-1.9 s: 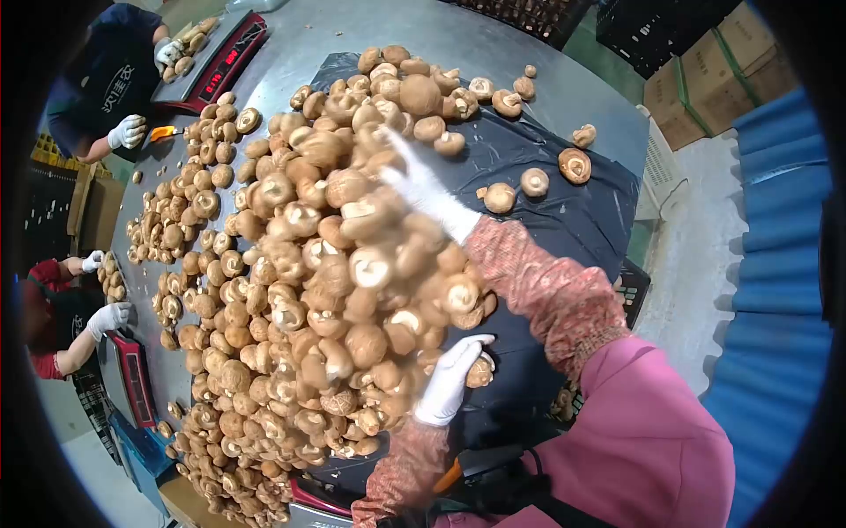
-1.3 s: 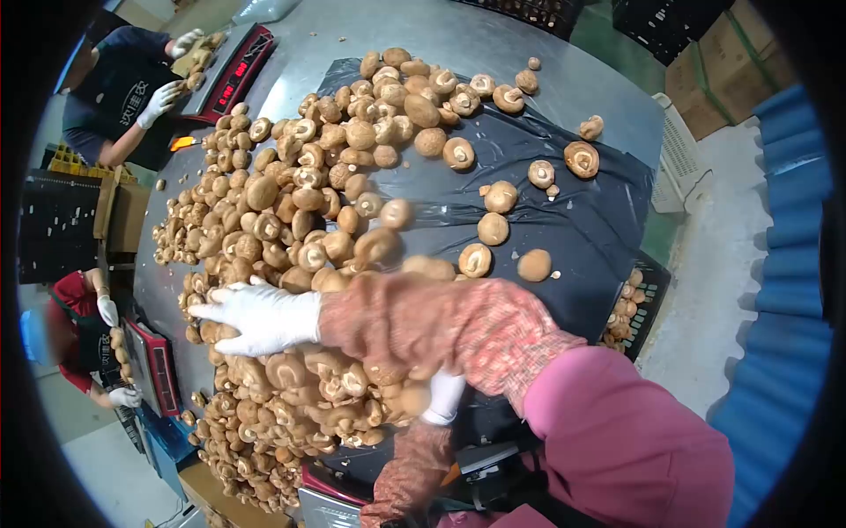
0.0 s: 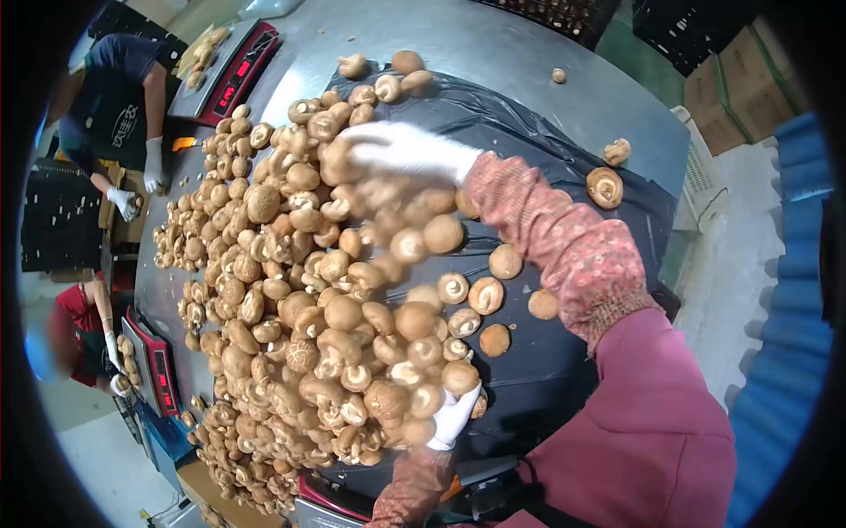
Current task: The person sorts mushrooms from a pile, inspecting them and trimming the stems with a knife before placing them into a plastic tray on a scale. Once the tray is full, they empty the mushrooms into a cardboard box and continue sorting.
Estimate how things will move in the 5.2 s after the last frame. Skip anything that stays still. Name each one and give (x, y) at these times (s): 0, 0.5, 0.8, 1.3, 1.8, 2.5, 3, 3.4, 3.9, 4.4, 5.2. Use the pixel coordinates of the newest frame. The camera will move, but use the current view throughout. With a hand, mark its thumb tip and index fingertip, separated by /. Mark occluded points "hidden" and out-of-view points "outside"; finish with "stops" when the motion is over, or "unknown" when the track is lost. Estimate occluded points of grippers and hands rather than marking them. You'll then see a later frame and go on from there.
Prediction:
pair of brown mushrooms: (608, 178) (608, 178) (608, 178) (608, 178) (636, 210) (679, 269) hidden hidden hidden hidden hidden
small cracked-cap mushroom: (478, 404) (478, 404) (478, 404) (478, 404) (478, 404) (483, 438) (481, 458) (475, 480) (482, 495) (484, 512) (492, 508)
round brown mushroom: hidden hidden hidden hidden (546, 302) (546, 302) (546, 302) (545, 349) (525, 440) (501, 490) (478, 515)
tan mushroom: hidden hidden hidden hidden hidden hidden (496, 406) (496, 406) (496, 406) (496, 406) (493, 444)
left hand: (472, 384)/(473, 385) (474, 383)/(474, 383) (476, 384)/(475, 381) (475, 383)/(470, 367) (476, 377)/(477, 372) (484, 413)/(477, 390) (478, 439)/(476, 420) (468, 464)/(470, 443) (474, 479)/(479, 455) (470, 496)/(486, 470) (457, 492)/(494, 472)
right hand: (353, 161)/(341, 142) (353, 84)/(360, 49) (382, 105)/(382, 76) (326, 194)/(304, 156) (547, 162)/(568, 110) (682, 284)/(678, 242) (566, 350)/(585, 312) (536, 380)/(552, 324) (522, 467)/(523, 422) (506, 495)/(498, 496) (505, 467)/(482, 420)

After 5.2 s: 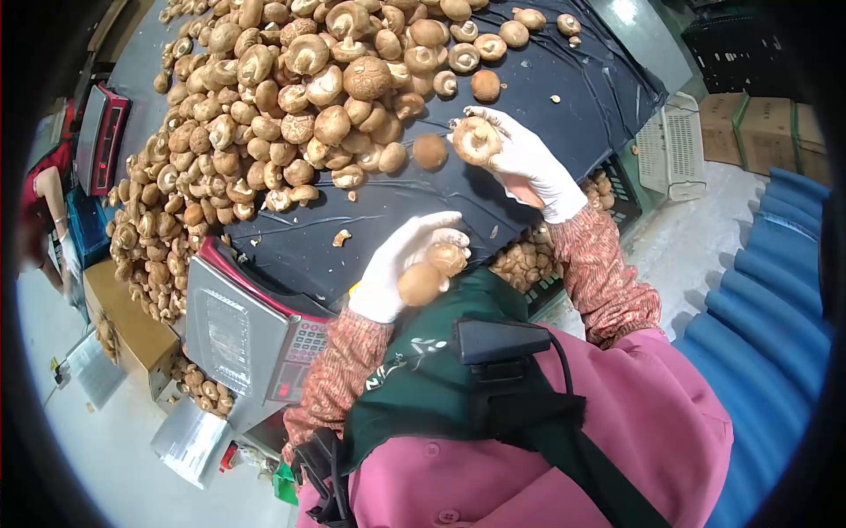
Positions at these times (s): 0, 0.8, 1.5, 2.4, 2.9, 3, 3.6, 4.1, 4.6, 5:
small cracked-cap mushroom: (447, 259) (449, 252) (430, 258) (412, 247) (389, 240) (390, 243) (403, 254) (394, 260) (401, 261) (391, 258)
round brown mushroom: (420, 282) (424, 281) (411, 286) (394, 277) (369, 273) (368, 276) (379, 283) (369, 292) stops
tan mushroom: (476, 140) (453, 204) hidden hidden hidden hidden hidden hidden hidden hidden
round brown mushroom: (430, 152) (430, 152) (429, 156) (407, 162) (367, 212) (368, 214) (389, 225) (379, 233) (389, 237) (377, 235)
large cracked-cap mushroom: (366, 78) (366, 78) (366, 78) (366, 78) (366, 78) (369, 78) (429, 91) (460, 176) hidden hidden
smooth brown mushroom: hidden hidden hidden hidden hidden hidden (358, 108) (358, 108) (331, 127) (345, 120)
left hand: (410, 214)/(456, 216) (421, 215)/(453, 205) (411, 232)/(437, 218) (382, 218)/(413, 204) (336, 203)/(366, 177) (336, 206)/(364, 177) (356, 213)/(388, 204) (347, 229)/(378, 211) (366, 231)/(389, 215) (352, 233)/(375, 214)
right hand: (490, 159)/(469, 113) (450, 236)/(454, 182) (432, 175)/(426, 141) (413, 184)/(395, 139) (374, 135)/(379, 87) (365, 101)/(384, 54) (475, 78)/(430, 70) (480, 202)/(457, 151) (359, 157)/(336, 123) (351, 115)/(343, 115)

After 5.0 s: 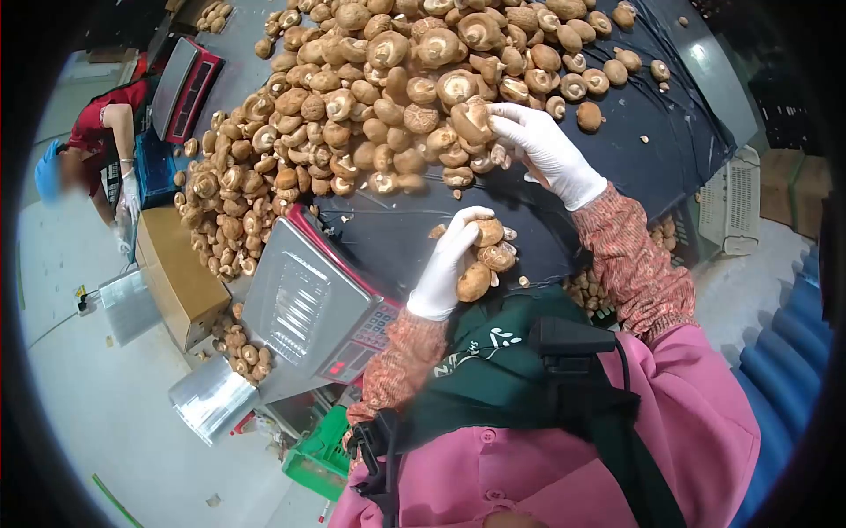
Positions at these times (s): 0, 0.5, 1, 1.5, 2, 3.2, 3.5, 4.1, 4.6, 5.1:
small cracked-cap mushroom: (496, 256) (509, 265) (509, 247) (508, 241) (509, 250) (306, 280) stops
round brown mushroom: (473, 281) (479, 285) (483, 272) (485, 265) (483, 273) (293, 316) (302, 306) (299, 310) (304, 328) (298, 334)
round brown mushroom: (488, 232) (503, 233) hidden hidden hidden (271, 339) (268, 328) (270, 347) stops
smooth brown mushroom: (472, 121) (502, 189) (486, 216) (486, 215) (483, 220) (313, 334) (317, 328) (316, 328) (326, 322) (328, 311)
speckled brown mushroom: hidden hidden (519, 70) (518, 58) (581, 49) (292, 278) stops
left hand: (473, 225)/(491, 212) (454, 202)/(515, 204) (475, 211)/(507, 207) (473, 205)/(504, 200) (462, 207)/(503, 211) (280, 343)/(261, 329) (279, 333)/(256, 320) (303, 361)/(281, 351) (291, 356)/(284, 348) (282, 351)/(268, 342)
right hand: (490, 118)/(475, 116) (521, 191)/(501, 160) (533, 137)/(524, 115) (523, 59)/(525, 45) (623, 46)/(576, 38) (283, 284)/(272, 263) (293, 279)/(281, 264) (314, 318)/(291, 312) (303, 321)/(292, 317) (297, 324)/(289, 321)

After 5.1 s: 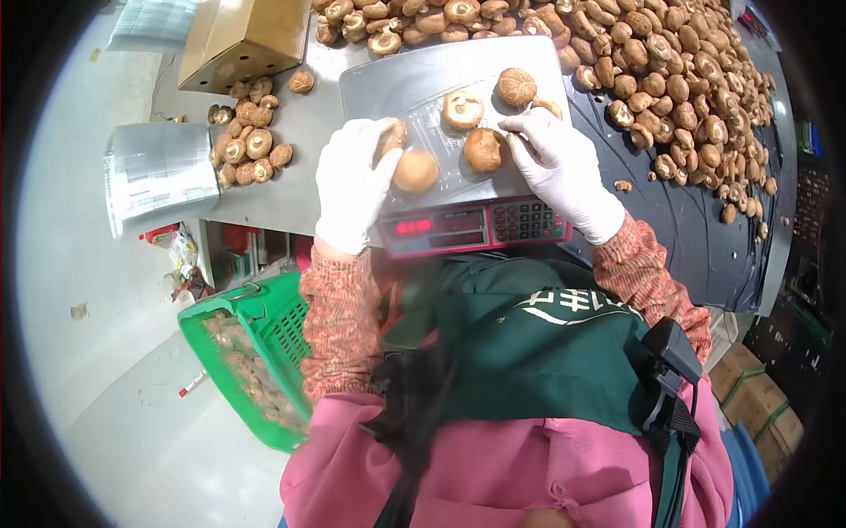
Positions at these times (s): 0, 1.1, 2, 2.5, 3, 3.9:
small cracked-cap mushroom: (545, 111) (545, 111) (551, 137) (545, 142) (539, 147) (539, 147)
round brown mushroom: (393, 136) (478, 102) (421, 188) stops
blemished tan mushroom: hidden (643, 138) (643, 138) (659, 166) (662, 199) hidden
left hand: (393, 153)/(387, 125) (469, 120)/(483, 92) (554, 160)/(569, 128) (642, 200)/(633, 148) (649, 216)/(661, 166) (669, 229)/(673, 200)
right hand: (511, 138)/(507, 126) (683, 313)/(701, 291) (656, 169)/(664, 157) (653, 183)/(674, 163) (668, 211)/(666, 183) (712, 141)/(724, 121)

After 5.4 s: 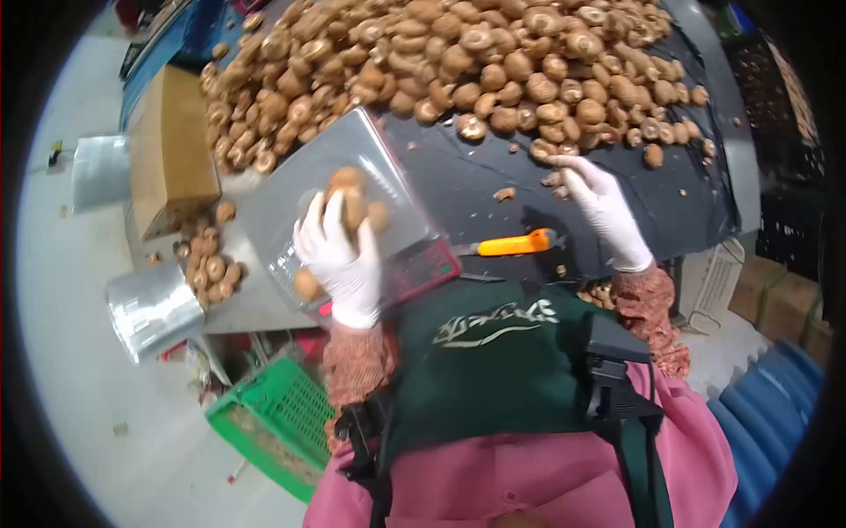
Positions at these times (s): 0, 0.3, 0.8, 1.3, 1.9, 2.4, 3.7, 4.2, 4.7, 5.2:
cracked-cap mushroom: hidden (545, 86) (555, 87) (310, 197) hidden hidden hidden hidden hidden hidden
round brown mushroom: hidden hidden hidden hidden hidden (592, 112) (593, 111) (609, 146) (597, 163) (623, 207)
brown mushroom: hidden hidden hidden hidden hidden hidden hidden (650, 111) (626, 109) (687, 224)
left hand: (362, 220)/(335, 192) (359, 224)/(327, 196) (437, 187)/(426, 141) (330, 200)/(297, 178) (222, 267)/(224, 265) (218, 264)/(216, 246) (562, 189)/(566, 170) (619, 161)/(605, 143) (611, 175)/(599, 143) (624, 224)/(629, 192)
right hand: (564, 174)/(552, 164) (587, 131)/(588, 119) (553, 105)/(573, 77) (511, 184)/(513, 130) (630, 157)/(632, 134) (650, 142)/(655, 131) (604, 125)/(617, 106) (614, 165)/(637, 133) (624, 123)/(626, 102) (690, 219)/(668, 217)

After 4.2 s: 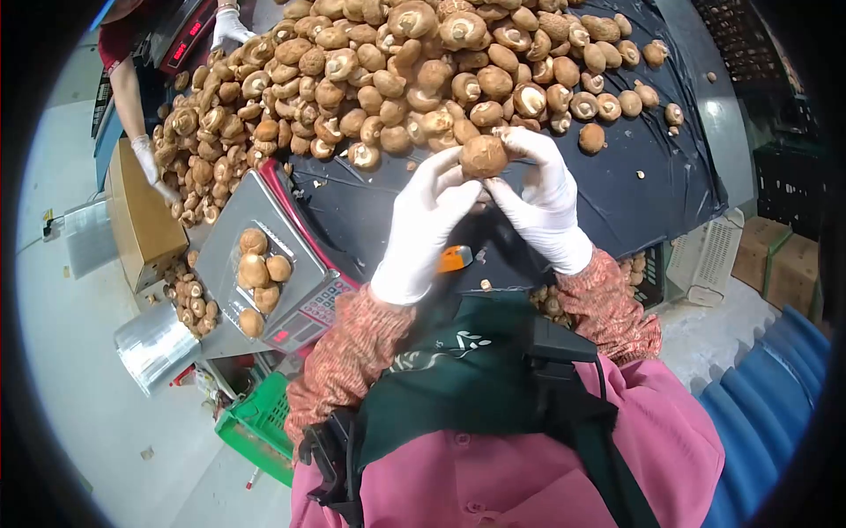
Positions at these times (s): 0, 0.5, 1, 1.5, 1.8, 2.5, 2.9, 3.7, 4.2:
round brown mushroom: (484, 156) (470, 180) (514, 225) hidden hidden hidden hidden hidden hidden
brown mushroom: (529, 99) (527, 94) (607, 237) hidden hidden hidden hidden hidden hidden
left hand: (472, 185)/(469, 158) (471, 202)/(461, 160) (506, 251)/(509, 212) (213, 223)/(301, 252) (253, 251)/(328, 264) (271, 225)/(341, 238) (281, 199)/(338, 212) (426, 163)/(403, 130) (401, 140)/(378, 112)
right hand: (487, 181)/(506, 136) (532, 111)/(527, 85) (618, 227)/(588, 225) (704, 508)/(649, 500) outside outside (588, 201)/(596, 164) (492, 118)/(487, 109) (406, 115)/(415, 96)

